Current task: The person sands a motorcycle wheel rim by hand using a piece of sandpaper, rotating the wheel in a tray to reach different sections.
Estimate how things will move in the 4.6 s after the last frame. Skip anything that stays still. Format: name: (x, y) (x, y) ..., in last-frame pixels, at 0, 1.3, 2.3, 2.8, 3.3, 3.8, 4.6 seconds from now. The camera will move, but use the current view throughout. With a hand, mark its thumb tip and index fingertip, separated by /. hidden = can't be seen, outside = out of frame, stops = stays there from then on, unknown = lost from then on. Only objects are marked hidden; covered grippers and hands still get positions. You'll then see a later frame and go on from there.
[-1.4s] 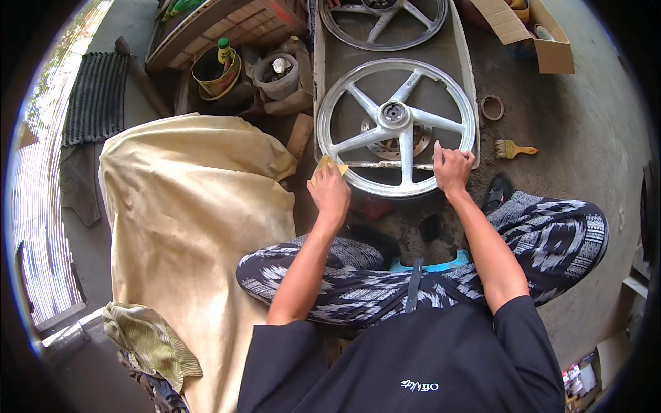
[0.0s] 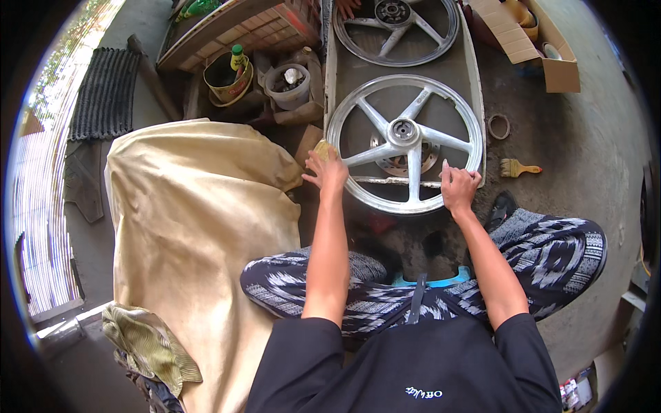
yellow sandpaper piece: (325, 151) (322, 155) (320, 139) (326, 124) (329, 130) (326, 141) (328, 139)
left hand: (339, 159)/(330, 146) (335, 165)/(328, 151) (334, 150)/(331, 138) (335, 136)/(333, 124) (337, 140)/(334, 128) (334, 152)/(329, 139) (334, 145)/(330, 137)

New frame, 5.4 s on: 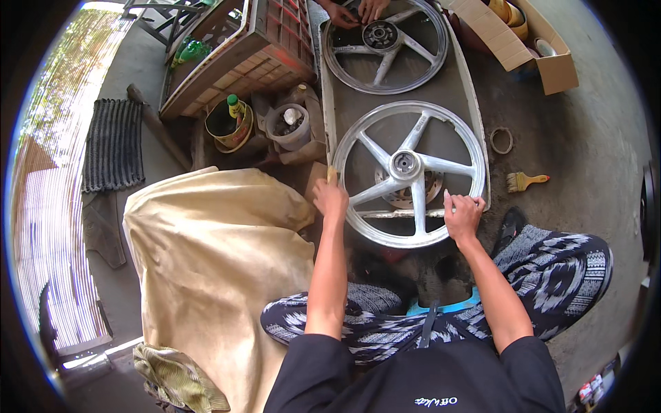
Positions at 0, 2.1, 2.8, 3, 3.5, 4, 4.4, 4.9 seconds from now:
yellow sandpaper piece: (332, 176) (335, 152) (333, 154) (338, 156) (350, 161) (341, 175) (350, 156) (346, 154)
left hand: (340, 186)/(334, 176) (341, 166)/(340, 150) (331, 160)/(334, 147) (350, 161)/(352, 154) (338, 156)/(334, 155) (346, 185)/(342, 173) (353, 171)/(347, 157) (351, 169)/(348, 157)

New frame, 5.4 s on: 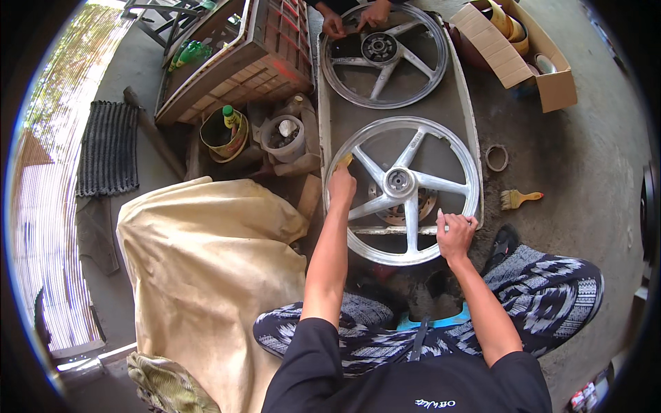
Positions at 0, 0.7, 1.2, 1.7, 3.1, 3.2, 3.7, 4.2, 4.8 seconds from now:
yellow sandpaper piece: (344, 162) (338, 218) (338, 215) (327, 192) (328, 170) (334, 163) (353, 232) (333, 207) (336, 206)
left hand: (348, 175)/(346, 169) (347, 232)/(339, 215) (350, 226)/(339, 210) (342, 203)/(331, 191) (343, 184)/(333, 169) (345, 178)/(335, 164) (367, 239)/(346, 231) (351, 217)/(334, 207) (351, 216)/(336, 203)
right hand: (442, 214)/(444, 225) (441, 213)/(444, 222) (442, 212)/(445, 222) (441, 214)/(444, 224) (442, 215)/(444, 226) (441, 214)/(444, 226) (440, 212)/(444, 223) (427, 253)/(439, 235) (404, 262)/(422, 246)

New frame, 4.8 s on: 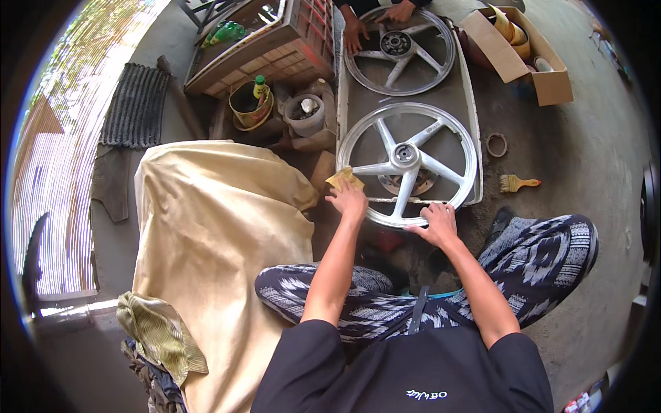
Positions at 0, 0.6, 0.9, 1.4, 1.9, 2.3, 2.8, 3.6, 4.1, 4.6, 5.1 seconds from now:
yellow sandpaper piece: (345, 180) (343, 184) (338, 169) (345, 180) (344, 183) (342, 176) (343, 184) (347, 193) (353, 191) (353, 187) (350, 182)
left hand: (358, 190)/(345, 178) (354, 192)/(344, 180) (350, 178)/(340, 168) (353, 186)/(345, 176) (354, 190)/(343, 177) (353, 186)/(340, 173) (358, 196)/(340, 180) (364, 202)/(348, 192) (375, 198)/(354, 187) (370, 197)/(351, 180) (360, 193)/(351, 177)

